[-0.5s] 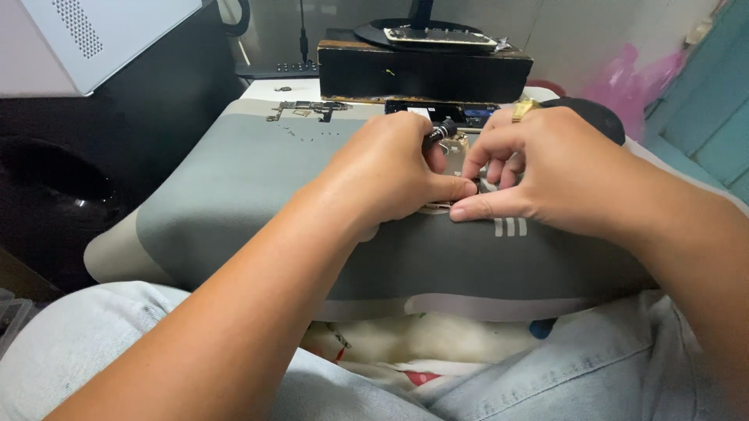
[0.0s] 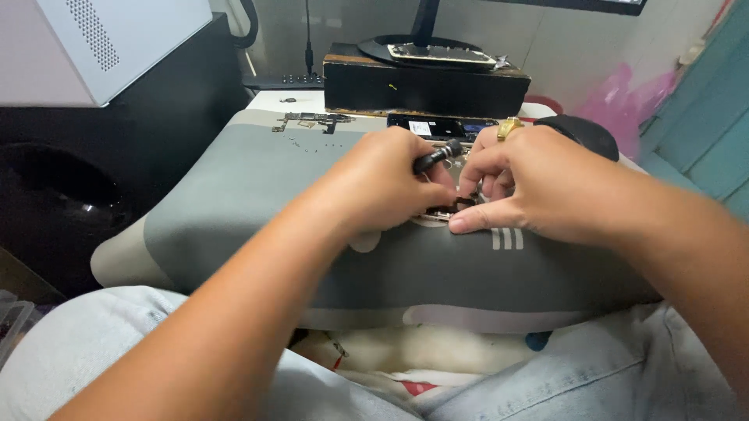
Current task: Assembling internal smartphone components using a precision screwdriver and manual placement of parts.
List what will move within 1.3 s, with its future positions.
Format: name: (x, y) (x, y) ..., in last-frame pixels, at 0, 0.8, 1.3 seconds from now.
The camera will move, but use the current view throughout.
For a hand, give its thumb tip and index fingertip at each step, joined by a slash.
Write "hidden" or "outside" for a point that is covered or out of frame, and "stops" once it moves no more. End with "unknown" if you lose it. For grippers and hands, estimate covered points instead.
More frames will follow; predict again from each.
left hand: (447, 197)/(438, 204) (449, 194)/(409, 201) (451, 199)/(415, 207)
right hand: (452, 232)/(465, 207) (475, 243)/(473, 211) (469, 245)/(475, 218)

